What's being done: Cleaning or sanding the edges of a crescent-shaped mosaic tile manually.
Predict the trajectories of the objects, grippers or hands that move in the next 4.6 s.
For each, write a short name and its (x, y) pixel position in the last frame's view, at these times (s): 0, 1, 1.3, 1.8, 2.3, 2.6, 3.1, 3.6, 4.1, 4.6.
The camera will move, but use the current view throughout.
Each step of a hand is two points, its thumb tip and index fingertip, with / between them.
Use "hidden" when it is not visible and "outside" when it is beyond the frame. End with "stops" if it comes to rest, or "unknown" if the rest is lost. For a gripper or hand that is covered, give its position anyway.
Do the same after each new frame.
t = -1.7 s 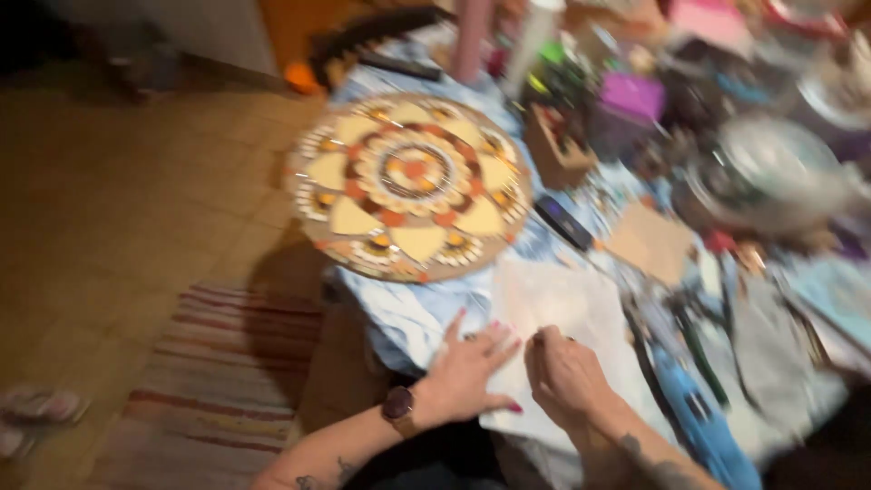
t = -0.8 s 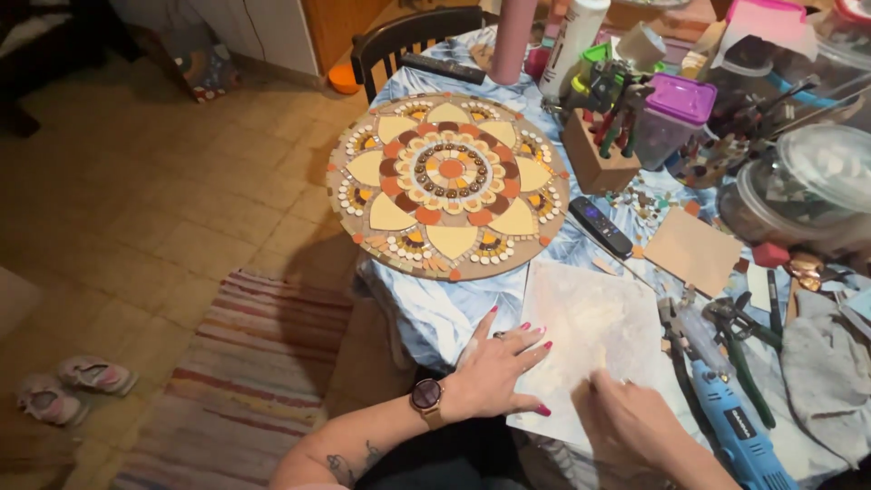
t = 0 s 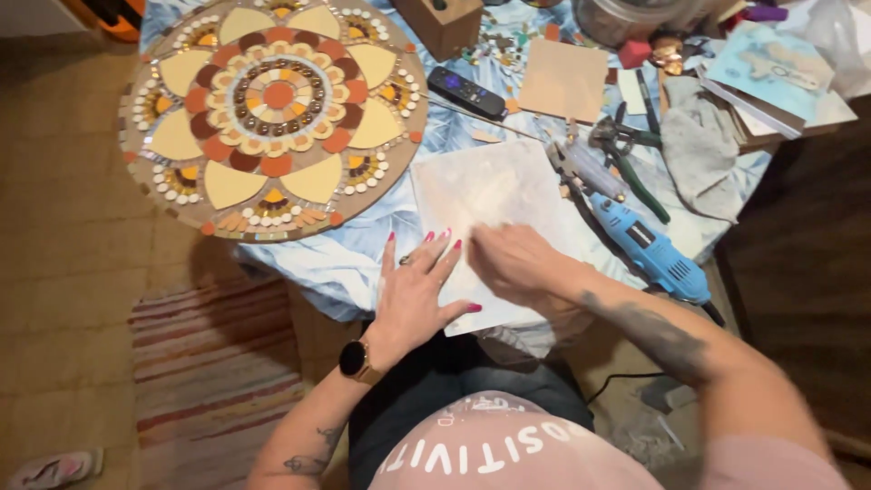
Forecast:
brown crescent-shaped mosaic tile: hidden (540, 248) (511, 266) hidden hidden hidden (541, 275) (526, 270) (446, 210) (534, 272)
right hand: (483, 263)/(479, 242) (547, 244)/(533, 222) (520, 285)/(519, 271) (529, 288)/(514, 269) (495, 265)/(493, 249) (488, 264)/(488, 247) (570, 295)/(554, 276) (533, 267)/(522, 247) (443, 223)/(452, 210) (548, 273)/(543, 268)

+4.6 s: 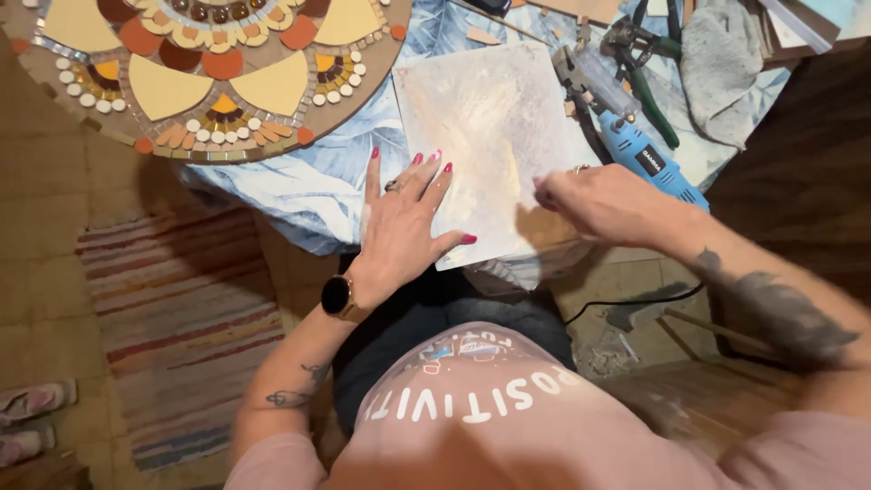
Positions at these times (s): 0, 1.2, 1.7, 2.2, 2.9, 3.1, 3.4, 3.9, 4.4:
brown crescent-shaped mosaic tile: (543, 196) (487, 181) (485, 171) (501, 199) (511, 210) (449, 153) (500, 198) (519, 200) (542, 202)
left hand: (474, 237)/(449, 170) (476, 247)/(470, 198) (476, 246)/(461, 197) stops
right hand: (559, 199)/(553, 193) (504, 178)/(479, 136) (494, 188)/(492, 162) (507, 211)/(502, 194) (521, 220)/(517, 209) (452, 173)/(443, 150) (514, 216)/(497, 182) (463, 187)/(457, 156) (559, 211)/(550, 179)

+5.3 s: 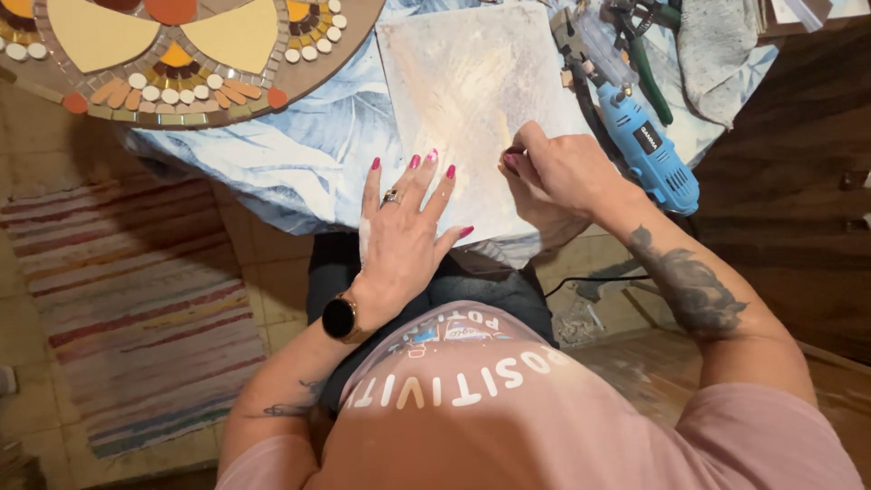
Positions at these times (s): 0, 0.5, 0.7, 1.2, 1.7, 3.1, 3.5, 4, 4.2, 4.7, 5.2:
brown crescent-shaped mosaic tile: (510, 158) (435, 74) (467, 107) (557, 199) (542, 205) (501, 209) (498, 197) (535, 167) (530, 171) (528, 185) (524, 186)
left hand: (467, 227)/(454, 173) (461, 228)/(447, 173) (463, 223)/(448, 170) (472, 222)/(461, 166) (505, 207)/(485, 128) (404, 161)/(519, 142) (425, 167)/(505, 121) (446, 187)/(424, 160) (482, 189)/(477, 145) (502, 170)/(502, 174) (511, 165)/(507, 169)
right hand: (515, 159)/(527, 145) (434, 77)/(445, 68) (502, 170)/(499, 160) (557, 180)/(554, 188) (544, 185)/(522, 182) (591, 107)/(586, 86) (506, 195)/(507, 205) (568, 153)/(548, 177) (564, 157)/(545, 183) (562, 162)/(549, 156) (542, 183)/(536, 170)

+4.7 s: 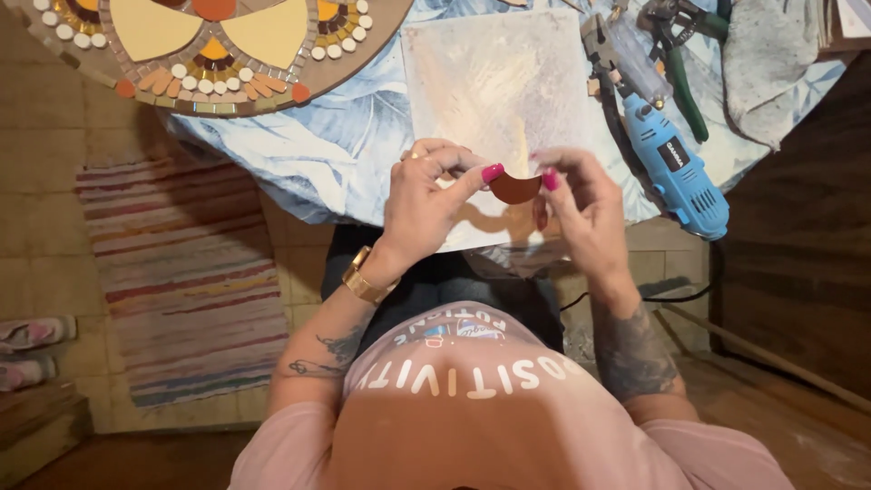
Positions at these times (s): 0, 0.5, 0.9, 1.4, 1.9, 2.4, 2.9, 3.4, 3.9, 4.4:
brown crescent-shaped mosaic tile: (514, 189) (512, 190) (508, 182) (479, 162) (465, 159) (491, 190) (481, 173) (464, 150) (519, 196) (487, 184)
left hand: (490, 172)/(490, 176) (492, 167)/(492, 171) (459, 215)/(467, 193) (459, 260)/(467, 212) (458, 250)/(467, 205) (459, 250)/(469, 201) (457, 248)/(469, 201) (456, 248)/(468, 206) (463, 245)/(472, 207) (464, 241)/(473, 205)
right hand: (550, 169)/(538, 162) (529, 188)/(526, 175) (524, 181)/(523, 171) (490, 168)/(490, 157) (480, 170)/(468, 162) (516, 207)/(503, 202) (500, 187)/(490, 183) (479, 170)/(470, 155) (533, 211)/(530, 189) (503, 196)/(499, 181)

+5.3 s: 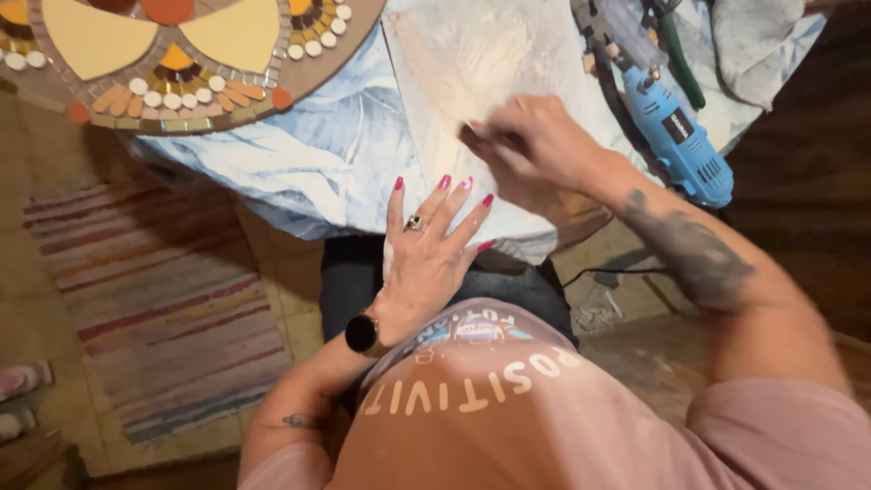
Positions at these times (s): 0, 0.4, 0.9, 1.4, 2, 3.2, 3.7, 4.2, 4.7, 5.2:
brown crescent-shaped mosaic tile: (468, 135) (559, 195) (536, 186) (453, 102) (468, 142) (531, 186) (480, 143) (553, 191) (541, 175) (493, 256)
left hand: (479, 243)/(488, 198) (487, 239)/(494, 199) (486, 238)/(491, 198) (473, 241)/(483, 199) (482, 238)/(488, 201) (484, 239)/(489, 201) (479, 237)/(488, 200) (485, 238)/(489, 202) (541, 257)/(504, 166) (472, 197)/(459, 89)
right hand: (481, 144)/(492, 143) (580, 204)/(568, 197) (552, 193)/(544, 176) (455, 116)/(466, 125) (478, 149)/(484, 149) (546, 194)/(543, 185) (507, 166)/(490, 151) (573, 196)/(564, 185) (559, 191)/(554, 168) (507, 259)/(495, 253)

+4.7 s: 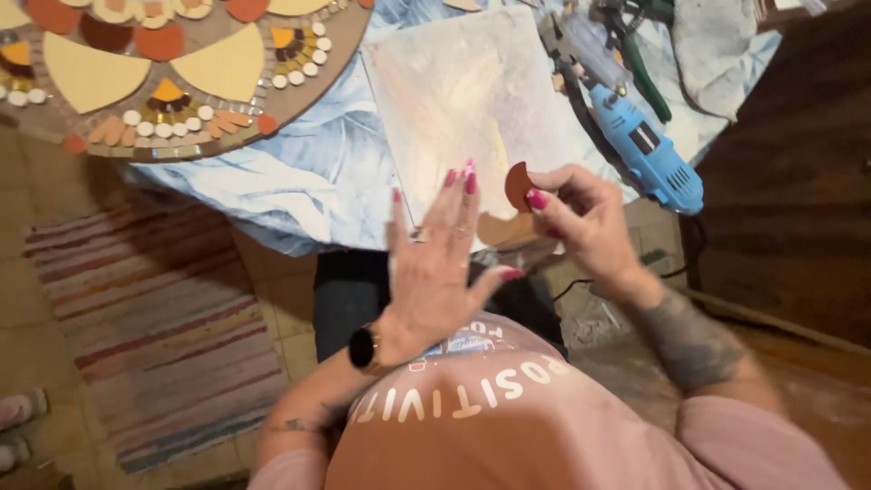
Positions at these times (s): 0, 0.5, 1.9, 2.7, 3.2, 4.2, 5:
brown crescent-shaped mosaic tile: (517, 188) (474, 265) (497, 209) (470, 182) (455, 163) (447, 150) (519, 207)
left hand: (518, 264)/(477, 180) (439, 208)/(426, 114) (492, 253)/(470, 198) (483, 272)/(468, 222) (486, 279)/(470, 232) (484, 278)/(472, 227) (477, 270)/(472, 221)
right hand: (534, 202)/(529, 180) (487, 267)/(476, 262) (502, 222)/(515, 185) (483, 190)/(466, 173) (471, 184)/(449, 154) (457, 157)/(454, 126) (526, 218)/(538, 206)

